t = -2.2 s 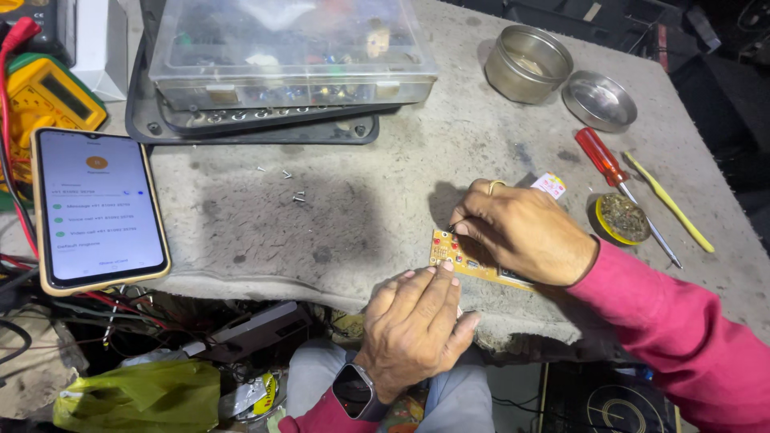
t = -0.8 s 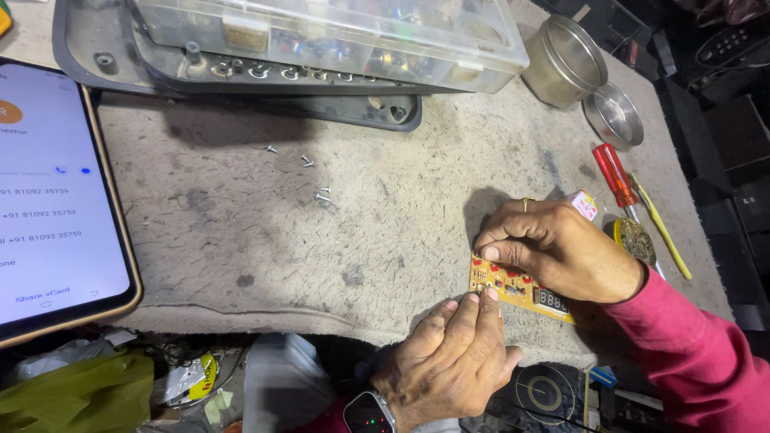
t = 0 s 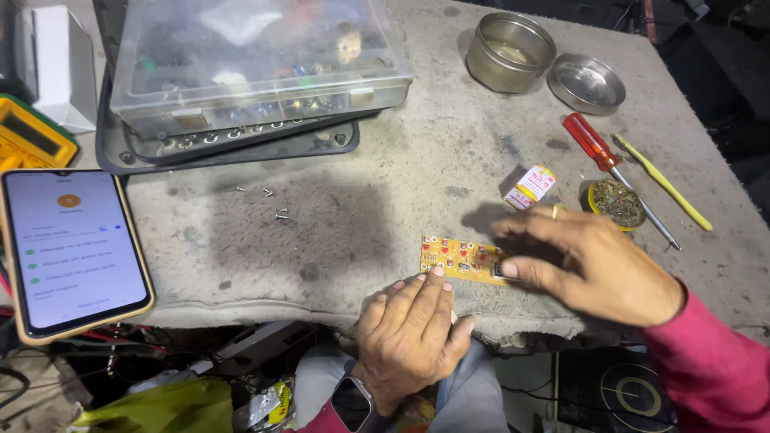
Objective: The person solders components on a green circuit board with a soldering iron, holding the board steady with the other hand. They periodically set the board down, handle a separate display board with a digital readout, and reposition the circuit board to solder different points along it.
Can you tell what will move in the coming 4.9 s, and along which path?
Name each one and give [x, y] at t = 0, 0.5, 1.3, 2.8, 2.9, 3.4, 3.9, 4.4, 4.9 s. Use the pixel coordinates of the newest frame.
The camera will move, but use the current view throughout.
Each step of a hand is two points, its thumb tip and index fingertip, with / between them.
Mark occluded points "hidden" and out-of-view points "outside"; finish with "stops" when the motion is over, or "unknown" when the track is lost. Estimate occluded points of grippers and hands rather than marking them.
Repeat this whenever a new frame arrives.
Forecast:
green and yellow circuit board with display and white cable: [487, 263] [542, 298] [588, 404] [560, 246] [560, 245] [521, 246] [450, 296] [435, 313] [430, 321]
left hand: [470, 319]/[445, 288] [511, 353]/[505, 330] outside [559, 174]/[517, 143] [552, 169]/[521, 144] [481, 162]/[466, 144] [473, 212]/[473, 200] [484, 249]/[485, 243] [484, 263]/[484, 251]
right hand: [505, 271]/[495, 230] [561, 329]/[553, 274] [639, 423]/[599, 373] [552, 298]/[568, 276] [548, 299]/[563, 275] [538, 335]/[572, 303] [700, 335]/[702, 334] [738, 332]/[735, 331] [645, 268]/[640, 258]

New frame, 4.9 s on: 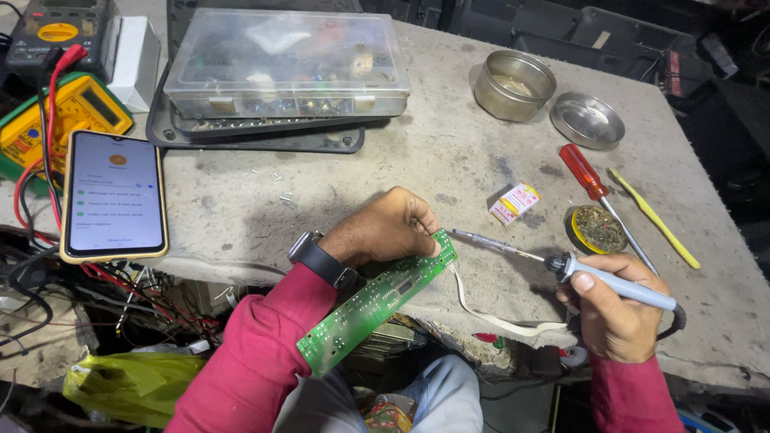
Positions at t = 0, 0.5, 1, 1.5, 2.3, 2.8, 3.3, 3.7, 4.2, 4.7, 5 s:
light blue soldering iron: [568, 267] [555, 263] [553, 263] [554, 263] [555, 265] [555, 267] [554, 267] [554, 267] [552, 271] [549, 270] [557, 271]
left hand: [433, 255]/[436, 245] [432, 252]/[434, 244] [433, 253]/[431, 244] [434, 252]/[431, 239] [432, 252]/[432, 243] [434, 250]/[426, 243] [431, 251]/[422, 243] [431, 253]/[421, 240] [431, 251]/[422, 240] [437, 261]/[421, 247] [446, 260]/[439, 246]
right hand: [584, 278]/[582, 269] [564, 276]/[568, 260] [562, 276]/[564, 263] [565, 274]/[567, 260] [566, 277]/[568, 264] [566, 277]/[568, 265] [568, 274]/[567, 264] [571, 272]/[568, 266] [563, 280]/[568, 268] [560, 280]/[562, 270] [571, 279]/[572, 269]

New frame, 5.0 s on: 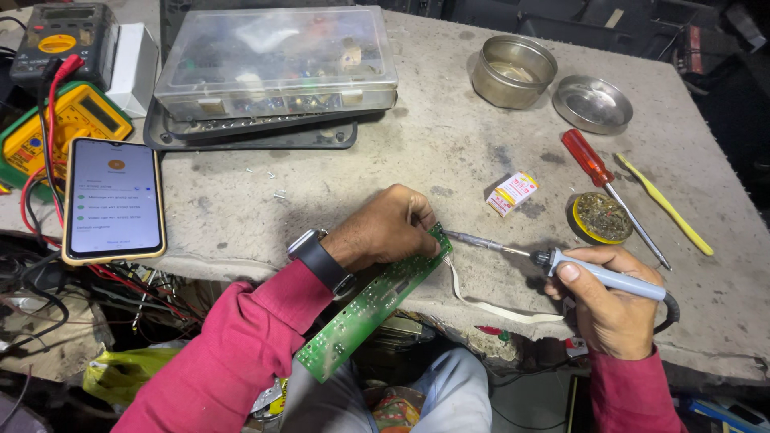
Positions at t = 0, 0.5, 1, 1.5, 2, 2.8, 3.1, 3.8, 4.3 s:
green and yellow circuit board with display and white cable: [373, 302] [374, 300] [376, 301] [377, 301] [377, 300] [443, 286] [472, 279] [462, 274] [421, 257]
light blue soldering iron: [553, 261] [554, 262] [560, 262] [559, 265] [556, 266] [624, 254] [629, 257] [637, 258] [678, 261]
left hand: [437, 252]/[430, 238] [436, 252]/[430, 242] [440, 253]/[435, 243] [436, 253]/[432, 243] [434, 252]/[430, 244] [443, 254]/[443, 248] [478, 303]/[466, 270] [473, 305]/[467, 249] [436, 201]/[431, 145]
right hand: [567, 268]/[569, 258] [568, 270]/[569, 260] [574, 270]/[575, 260] [574, 272]/[573, 263] [567, 274]/[570, 262] [663, 267]/[648, 269] [667, 271]/[654, 278] [675, 273]/[658, 281] [737, 292]/[707, 272]

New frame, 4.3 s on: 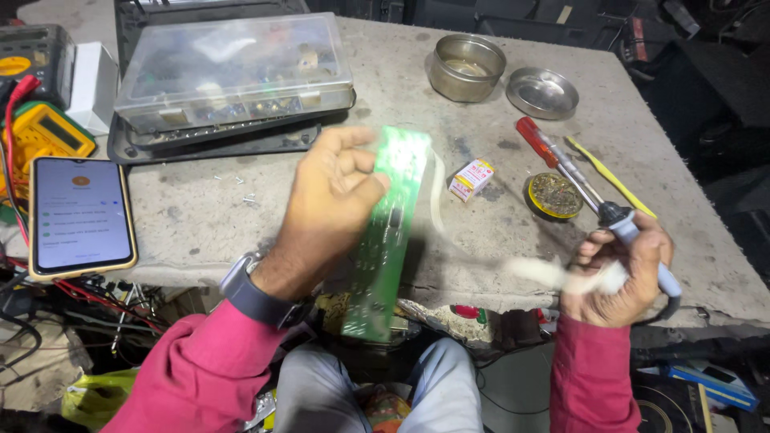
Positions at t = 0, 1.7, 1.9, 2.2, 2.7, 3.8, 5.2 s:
green and yellow circuit board with display and white cable: [387, 235] [415, 229] stops
light blue soldering iron: [614, 216] [560, 161] [540, 167] [464, 199] [440, 173] [447, 199] [438, 202]
small white, pink and yellow solder wire box: [470, 179] [488, 191] [464, 212] [386, 261] [360, 280] [289, 245] hidden
right hand: [661, 236]/[639, 224] [474, 215]/[567, 149] [452, 235]/[543, 166] [385, 303]/[466, 206] [400, 251]/[448, 173] [468, 187]/[466, 200] [455, 186]/[459, 198]

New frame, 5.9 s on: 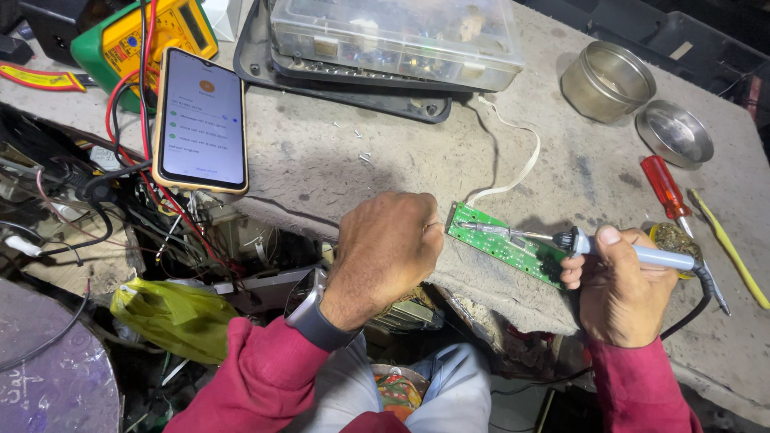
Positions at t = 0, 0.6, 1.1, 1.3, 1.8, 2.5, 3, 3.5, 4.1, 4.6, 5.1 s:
light blue soldering iron: [577, 242] [573, 242] [575, 244] [589, 245] [617, 276] [596, 271] [596, 273] [604, 277] [600, 279] [617, 279] [599, 280]
left hand: [432, 229]/[421, 230] [437, 232]/[426, 230] [437, 232]/[425, 231] [434, 233]/[423, 234] [456, 254]/[441, 250] [453, 249]/[440, 251] [457, 251]/[452, 250] [468, 255]/[460, 250] [462, 269]/[470, 258] [474, 260]/[456, 255] [465, 261]/[457, 257]
right hand: [610, 234]/[604, 243] [604, 233]/[603, 246] [607, 237]/[604, 247] [626, 236]/[615, 251] [661, 271]/[648, 293] [634, 262]/[628, 281] [634, 263]/[629, 281] [645, 268]/[634, 283] [637, 269]/[630, 288] [662, 272]/[646, 291] [638, 271]/[630, 286]

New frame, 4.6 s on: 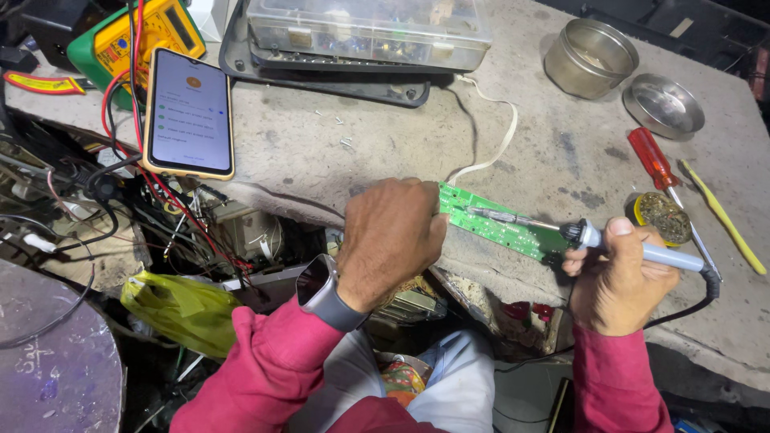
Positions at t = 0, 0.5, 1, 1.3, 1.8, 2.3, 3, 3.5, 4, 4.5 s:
light blue soldering iron: [585, 233] [567, 235] [564, 238] [572, 238] [571, 239] [571, 239] [593, 238] [605, 241] [611, 247] [611, 249]
left hand: [440, 218]/[423, 215] [432, 219]/[424, 217] [431, 239]/[437, 223] [431, 231]/[436, 222] [433, 234]/[443, 222] [438, 228]/[445, 219] outside/[492, 426] unknown
right hand: [624, 221]/[613, 242] [601, 222]/[597, 239] [596, 226]/[595, 244] [607, 226]/[603, 243] [602, 226]/[602, 244] [603, 225]/[601, 244] [640, 229]/[620, 250] [660, 234]/[631, 253] [664, 244]/[642, 256] [667, 245]/[643, 257]

